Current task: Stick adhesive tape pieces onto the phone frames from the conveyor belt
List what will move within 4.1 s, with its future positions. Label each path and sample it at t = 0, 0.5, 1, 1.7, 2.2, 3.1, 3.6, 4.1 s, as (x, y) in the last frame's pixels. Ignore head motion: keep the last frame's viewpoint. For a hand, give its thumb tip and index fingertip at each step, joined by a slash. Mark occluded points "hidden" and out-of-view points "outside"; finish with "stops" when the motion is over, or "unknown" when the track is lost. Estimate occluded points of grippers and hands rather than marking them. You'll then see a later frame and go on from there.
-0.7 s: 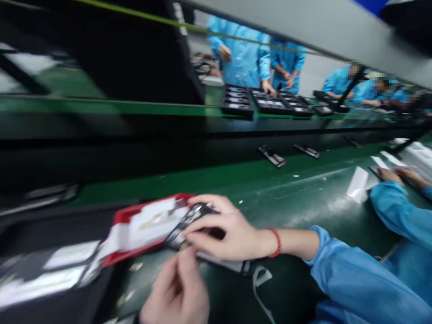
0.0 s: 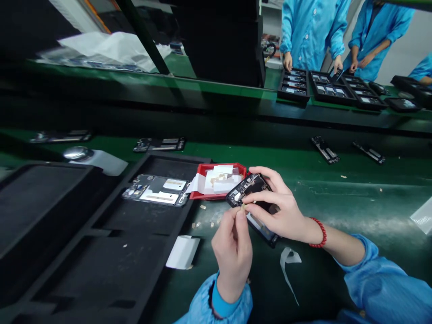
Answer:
black phone frame: (255, 207) (256, 209) (241, 227) (244, 238) (243, 239) (239, 235) stops
small tan adhesive tape piece: (243, 208) (247, 212) (221, 170) (256, 193) (238, 226) (239, 224) (242, 222) hidden
left hand: (240, 214)/(248, 213) (244, 218)/(252, 217) (216, 220)/(199, 202) (222, 218)/(211, 207) (225, 229)/(202, 219) (234, 225)/(200, 223) (230, 221)/(200, 219) (231, 219)/(205, 216)
right hand: (245, 205)/(242, 207) (252, 204)/(250, 213) (225, 169)/(229, 175) (259, 191)/(255, 195) (242, 223)/(240, 231) (244, 222)/(239, 232) (252, 231)/(232, 223) (251, 217)/(241, 218)

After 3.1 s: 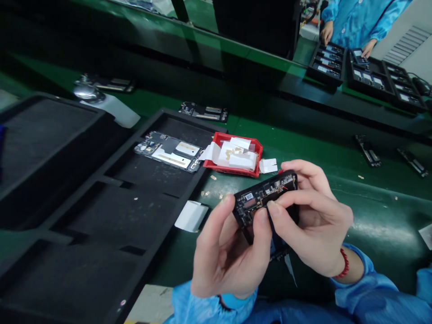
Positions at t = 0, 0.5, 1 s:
right hand: (272, 203)/(270, 214) (276, 213)/(269, 203) (278, 199)/(274, 198)

